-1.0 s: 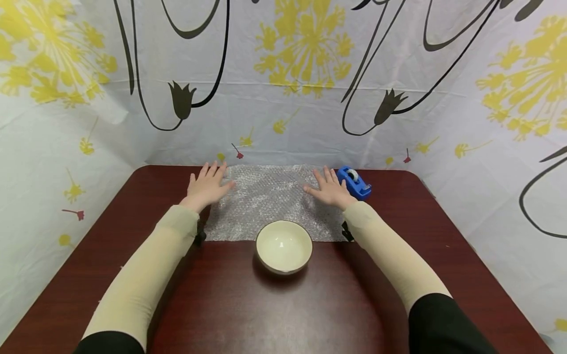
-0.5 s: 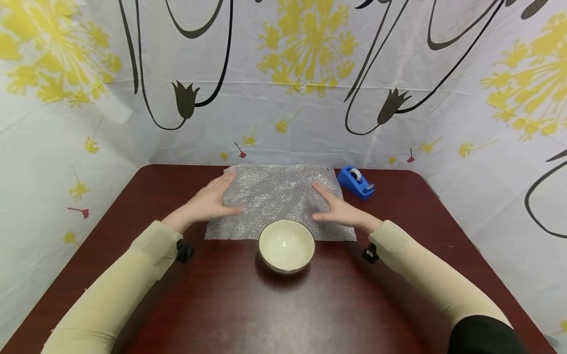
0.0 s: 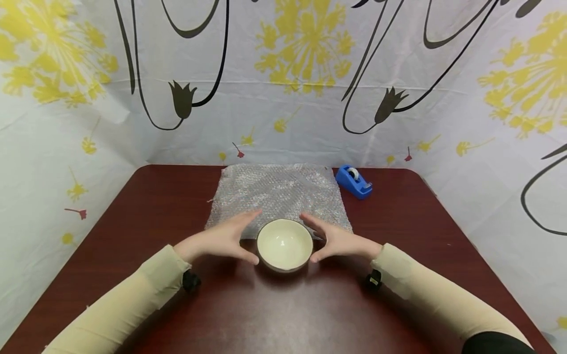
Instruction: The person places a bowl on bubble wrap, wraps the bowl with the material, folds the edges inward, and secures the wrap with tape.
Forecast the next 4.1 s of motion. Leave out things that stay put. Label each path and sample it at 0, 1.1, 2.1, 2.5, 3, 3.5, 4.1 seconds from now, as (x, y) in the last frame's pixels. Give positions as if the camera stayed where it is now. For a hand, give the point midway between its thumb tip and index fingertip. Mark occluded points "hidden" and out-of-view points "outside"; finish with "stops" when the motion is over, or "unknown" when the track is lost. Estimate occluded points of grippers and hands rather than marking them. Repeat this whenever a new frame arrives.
cream bowl with dark rim: (284, 246) (283, 244) (284, 242) (284, 233) (283, 223) (283, 204) (282, 182)
left hand: (266, 234) (273, 242) (274, 240) (274, 230) (272, 222) (272, 204) (274, 182)
right hand: (311, 235) (305, 241) (305, 239) (304, 229) (304, 221) (302, 203) (298, 180)

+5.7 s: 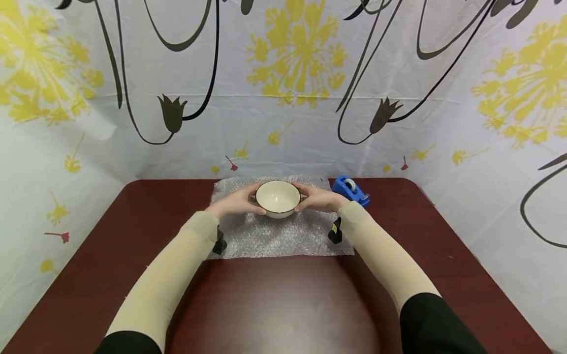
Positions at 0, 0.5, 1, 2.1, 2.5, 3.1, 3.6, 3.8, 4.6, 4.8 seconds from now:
right hand: (296, 196) (315, 182) (321, 189) (324, 177) (316, 177) (309, 172) (295, 180) (289, 190) (287, 209) (288, 210)

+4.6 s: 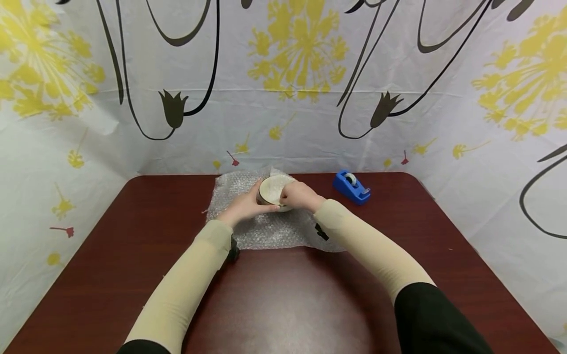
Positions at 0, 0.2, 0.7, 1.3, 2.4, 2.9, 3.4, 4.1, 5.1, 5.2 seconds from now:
left hand: (275, 192) (275, 192) (283, 200) (282, 214) (281, 215) (282, 215) (282, 215) (270, 211) (271, 176) (287, 186)
right hand: (289, 204) (290, 205) (288, 205) (287, 202) (322, 209) (313, 200) (308, 187) stops

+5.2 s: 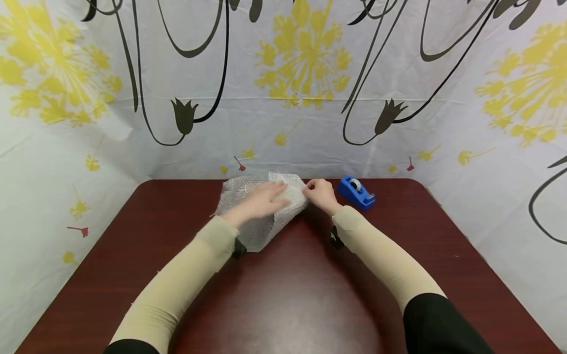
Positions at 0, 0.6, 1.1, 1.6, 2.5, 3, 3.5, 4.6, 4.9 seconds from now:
bubble wrap sheet: (276, 215) (270, 204) (269, 204) (270, 215) (266, 212) (268, 211) (267, 211) (275, 213) (276, 214)
left hand: (292, 190) (310, 210) (309, 213) (299, 214) (243, 174) (242, 177) (246, 173) (292, 194) (293, 202)
right hand: (308, 191) (307, 191) (305, 204) (305, 211) stops

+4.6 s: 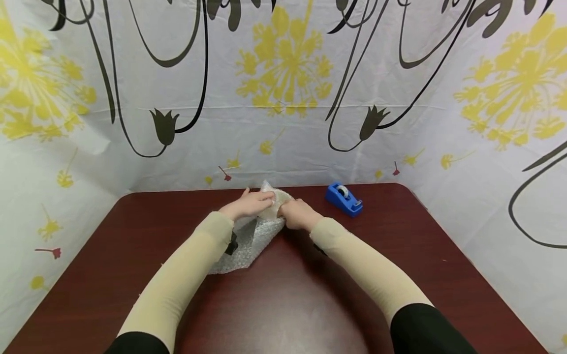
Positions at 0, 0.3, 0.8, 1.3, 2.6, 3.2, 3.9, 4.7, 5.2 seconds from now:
bubble wrap sheet: (261, 222) (262, 224) (263, 224) (262, 225) (258, 224) (264, 220) (268, 210) (270, 206) (273, 204)
left hand: (278, 202) (279, 210) (274, 216) (273, 217) (242, 226) (260, 224) (264, 213) (265, 200) (268, 200)
right hand: (288, 220) (290, 221) (284, 214) (285, 218) (284, 218) (284, 219) (288, 221) (276, 224) (279, 221)

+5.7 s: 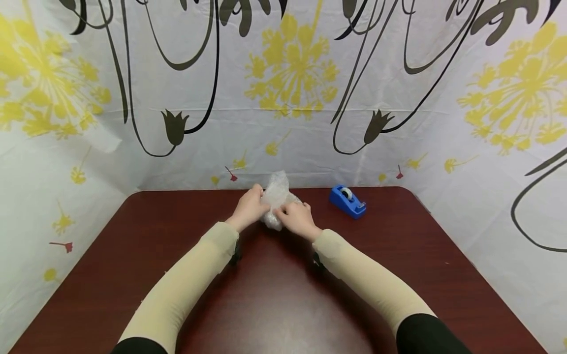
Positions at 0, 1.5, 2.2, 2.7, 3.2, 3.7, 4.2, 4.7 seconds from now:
left hand: (269, 202) (284, 221) (282, 219) (282, 222) stops
right hand: (284, 216) (282, 208) (280, 209) (291, 190) (363, 192) (367, 204) (358, 208) (358, 207)

